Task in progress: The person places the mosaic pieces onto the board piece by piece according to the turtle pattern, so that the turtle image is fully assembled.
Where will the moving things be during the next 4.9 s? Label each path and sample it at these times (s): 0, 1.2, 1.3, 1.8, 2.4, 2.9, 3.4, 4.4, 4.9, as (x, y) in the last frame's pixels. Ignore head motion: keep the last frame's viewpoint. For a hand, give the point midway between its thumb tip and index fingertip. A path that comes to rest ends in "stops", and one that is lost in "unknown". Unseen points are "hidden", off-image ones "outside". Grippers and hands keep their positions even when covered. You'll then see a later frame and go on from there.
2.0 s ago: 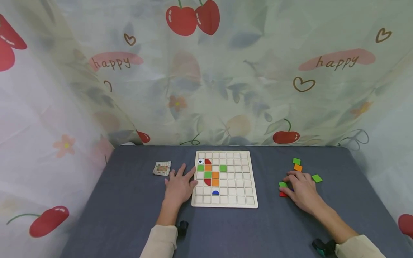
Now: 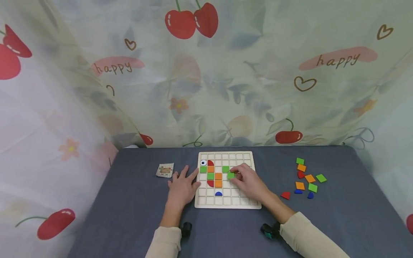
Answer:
red quarter-circle tile: (286, 196) (286, 196) (286, 196) (286, 196) (286, 196) (286, 196) (286, 196) (277, 184) (258, 176)
right hand: (229, 174) (226, 174) (226, 174) (226, 173) (234, 176) (254, 177) (273, 181) (276, 184) (256, 175)

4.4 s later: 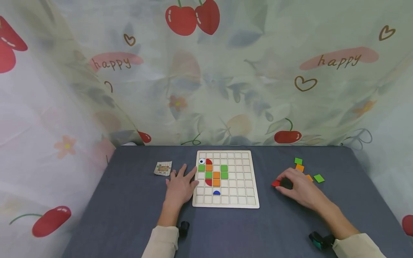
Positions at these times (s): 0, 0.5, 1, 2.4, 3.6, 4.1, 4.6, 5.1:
red quarter-circle tile: (276, 183) (257, 175) (239, 173) (217, 168) stops
right hand: (274, 184) (255, 174) (238, 173) (216, 166) (236, 166) (257, 165) (279, 161) (295, 159)

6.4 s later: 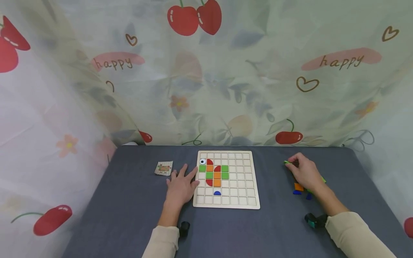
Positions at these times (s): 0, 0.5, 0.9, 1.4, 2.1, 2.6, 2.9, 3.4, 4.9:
green square tile: (287, 163) (263, 169) (239, 175) (226, 183) stops
right hand: (285, 163) (260, 167) (238, 175) (224, 181) (225, 182) (227, 176) (235, 173) (255, 171) (297, 170)

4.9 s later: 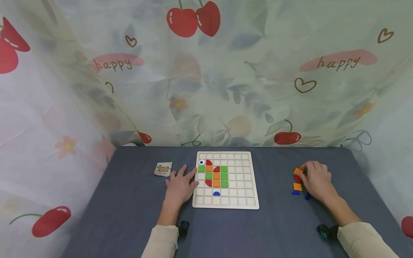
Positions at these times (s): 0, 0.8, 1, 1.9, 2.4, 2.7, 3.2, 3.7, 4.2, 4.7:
orange square tile: (298, 172) (281, 168) (272, 168) (235, 168) (232, 169) stops
right hand: (295, 171) (278, 166) (269, 167) (233, 166) (230, 168) (230, 168) (230, 166) (234, 170) (251, 171) (272, 173)

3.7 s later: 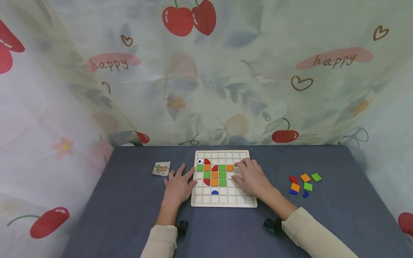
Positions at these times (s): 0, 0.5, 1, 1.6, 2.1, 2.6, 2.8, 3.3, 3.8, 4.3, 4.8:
orange square tile: (305, 178) (305, 178) (305, 178) (305, 178) (305, 178) (307, 176) (306, 173) (292, 169) (266, 170) (240, 172) (230, 175)
right hand: (232, 169) (249, 170) (270, 171) (292, 169) (299, 173) (303, 176) (302, 174) (287, 169) (263, 169) (238, 172) (228, 173)

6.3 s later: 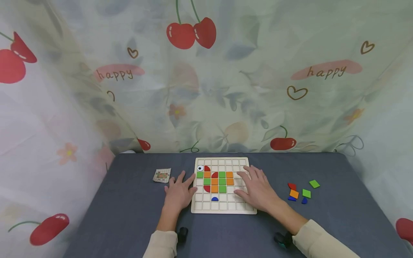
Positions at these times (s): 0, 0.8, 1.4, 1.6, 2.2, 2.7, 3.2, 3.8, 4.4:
green square tile: (307, 193) (307, 193) (307, 193) (307, 193) (308, 192) (294, 186) (277, 182) (250, 181) (231, 188)
right hand: (235, 180) (267, 179) (294, 182) (299, 185) (301, 190) (290, 181) (272, 180) (247, 180) (228, 186)

